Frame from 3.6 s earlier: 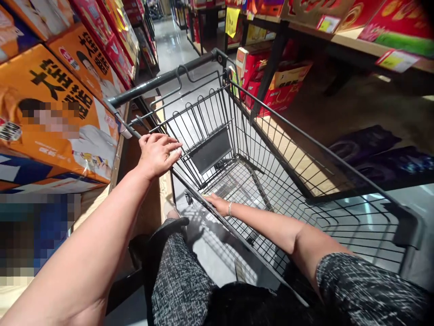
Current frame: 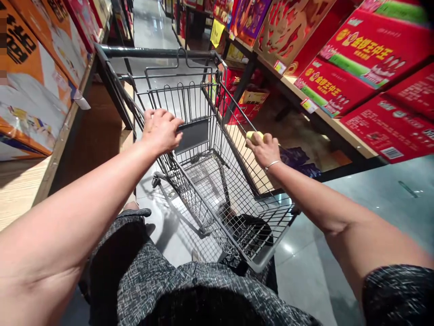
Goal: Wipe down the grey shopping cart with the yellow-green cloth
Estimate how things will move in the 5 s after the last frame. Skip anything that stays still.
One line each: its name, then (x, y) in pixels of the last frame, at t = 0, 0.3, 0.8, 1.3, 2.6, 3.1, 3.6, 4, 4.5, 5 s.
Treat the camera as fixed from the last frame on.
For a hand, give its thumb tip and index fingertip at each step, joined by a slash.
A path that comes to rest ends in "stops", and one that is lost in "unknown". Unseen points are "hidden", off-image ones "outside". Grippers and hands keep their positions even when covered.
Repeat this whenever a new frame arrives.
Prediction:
grey wire shopping cart: (207, 158) (206, 156) (208, 148) (209, 151) (203, 158) (205, 162) (204, 163) (207, 162) (204, 158) (203, 157)
yellow-green cloth: (254, 136) (241, 167) (225, 181) (201, 203) (237, 176) (223, 203) (204, 238) (236, 230) (236, 183) (193, 214)
left hand: (188, 132)/(189, 126) (205, 159)/(200, 154) (204, 149)/(200, 146) (202, 145)/(197, 143) (187, 156)/(189, 158) stops
right hand: (250, 148)/(245, 143) (238, 176)/(235, 175) unknown

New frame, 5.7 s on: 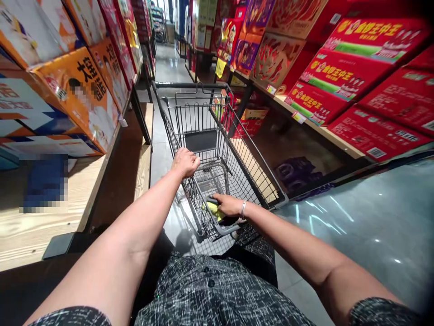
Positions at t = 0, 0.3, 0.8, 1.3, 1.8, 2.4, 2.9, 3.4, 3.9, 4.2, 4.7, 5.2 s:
grey wire shopping cart: (214, 158) (217, 158) (224, 157) (216, 156) (203, 149) (199, 151) (191, 149) (199, 149) (205, 145) (203, 149) (203, 151) (203, 145)
yellow-green cloth: (214, 209) (217, 198) (226, 197) (255, 180) (250, 150) (184, 145) (139, 161) (172, 171) (151, 153) (177, 152) (176, 154) (191, 172)
left hand: (200, 158)/(196, 165) (208, 159)/(202, 167) (209, 151)/(203, 153) (222, 159)/(216, 152) (138, 137)/(137, 125) (150, 170)/(150, 161) (137, 179)/(131, 133) (122, 148)/(131, 132) (145, 177)/(143, 151) (146, 174)/(139, 158) (160, 171)/(153, 157) (158, 174)/(153, 151)
right hand: (221, 211)/(211, 206) (214, 209)/(216, 189) (233, 206)/(222, 191) (261, 186)/(251, 179) (254, 158)/(250, 143) (183, 154)/(186, 137) (155, 174)/(134, 167) (179, 178)/(166, 177) (166, 165)/(145, 153) (186, 163)/(173, 154) (187, 164)/(175, 142) (195, 180)/(186, 176)

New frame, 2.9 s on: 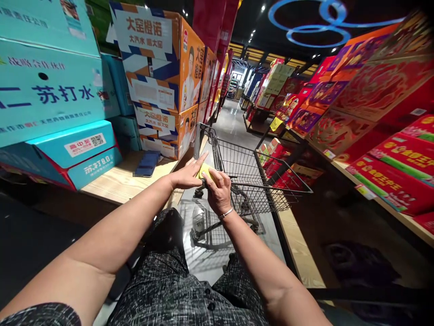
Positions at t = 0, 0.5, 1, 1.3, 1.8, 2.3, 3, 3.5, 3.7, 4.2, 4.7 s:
grey wire shopping cart: (244, 177) (250, 179) (253, 179) (249, 181) (250, 183) (250, 178) (255, 178) (256, 176) (254, 176) (252, 177) (257, 179)
yellow-green cloth: (205, 171) (217, 188) (213, 169) (227, 175) (226, 177) (227, 197) (230, 182) (233, 172) (234, 171) (261, 182) (239, 174)
left hand: (200, 182)/(209, 153) (208, 160)/(209, 153) (202, 183)/(209, 166) (202, 182)/(204, 169) (213, 183)/(213, 172) (210, 185)/(214, 168) (210, 174)/(210, 164) (213, 174)/(222, 160) (219, 179)/(226, 171) (218, 181)/(218, 172) (218, 182)/(224, 173)
right hand: (210, 184)/(202, 174) (220, 196)/(212, 191) (219, 181)/(211, 168) (229, 187)/(223, 176) (231, 187)/(229, 168) (228, 206)/(222, 199) (229, 191)/(224, 183) (236, 187)/(231, 174) (240, 180)/(234, 169) (264, 184)/(263, 182) (242, 184)/(238, 174)

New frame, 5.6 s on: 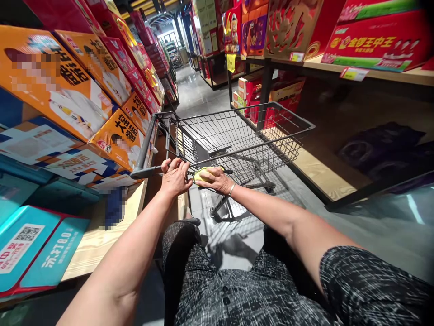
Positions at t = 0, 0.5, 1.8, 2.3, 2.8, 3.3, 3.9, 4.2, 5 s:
grey wire shopping cart: (227, 149) (221, 150) (217, 145) (214, 145) (213, 143) (214, 143) (212, 143) (210, 144) (206, 149)
yellow-green cloth: (203, 176) (231, 178) (239, 144) (245, 180) (246, 139) (253, 169) (235, 146) (260, 140) (277, 146)
left hand: (191, 179)/(191, 167) (192, 178)/(193, 162) (217, 169)/(216, 148) (213, 167)/(217, 153) (212, 160)/(218, 149) (211, 163)/(216, 152) (214, 164)/(216, 153) (213, 164)/(216, 154) (205, 173)/(205, 156)
right hand: (208, 185)/(197, 185) (234, 184)/(228, 185) (252, 152)/(240, 142) (246, 182)/(241, 182) (252, 146)/(244, 140) (258, 172)/(252, 171) (249, 150)/(237, 141) (272, 144)/(260, 137) (285, 153)/(280, 146)

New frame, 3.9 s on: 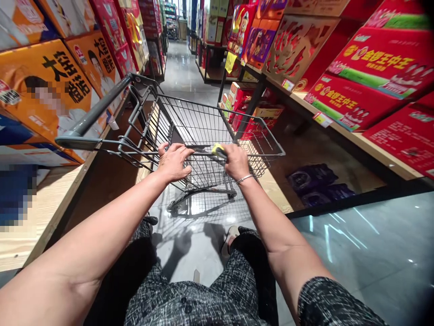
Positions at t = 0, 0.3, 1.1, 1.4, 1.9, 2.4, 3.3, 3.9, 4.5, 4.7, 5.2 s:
grey wire shopping cart: (193, 140) (191, 140) (185, 144) (186, 146) (196, 150) (197, 147) (201, 140) stops
yellow-green cloth: (218, 150) (242, 152) (255, 163) (258, 171) (226, 189) (229, 192) (253, 184) (236, 173) (258, 181) (265, 183) (253, 169)
left hand: (190, 165)/(195, 153) (189, 165)/(195, 154) (176, 173)/(181, 153) (176, 174)/(179, 155) (201, 179)/(203, 163) (205, 173)/(204, 162) (198, 156)/(197, 150) (221, 174)/(225, 160) stops
right hand: (230, 160)/(221, 146) (252, 160)/(243, 149) (261, 171)/(258, 163) (264, 180)/(260, 170) (233, 197)/(223, 191) (234, 197)/(228, 194) (260, 191)/(252, 182) (238, 180)/(228, 174) unknown

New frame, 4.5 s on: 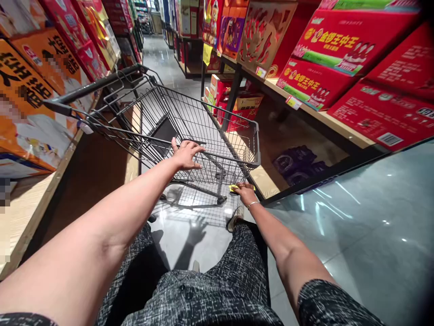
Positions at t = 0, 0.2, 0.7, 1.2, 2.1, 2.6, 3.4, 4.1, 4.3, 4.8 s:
grey wire shopping cart: (180, 134) (178, 131) (177, 133) (177, 133) (184, 132) (191, 136) (184, 137) (183, 144) (189, 145) (197, 146)
yellow-green cloth: (238, 166) (244, 168) (231, 156) (234, 186) (243, 165) (204, 182) (221, 184) (219, 184) (205, 194) (191, 216)
left hand: (202, 166)/(205, 151) (203, 166)/(205, 152) (203, 167)/(205, 152) (202, 167)/(205, 152) (200, 164)/(204, 151) (183, 156)/(183, 146) (207, 194)/(209, 180) (198, 184)/(198, 184) (193, 180)/(193, 180) (178, 172)/(176, 171)

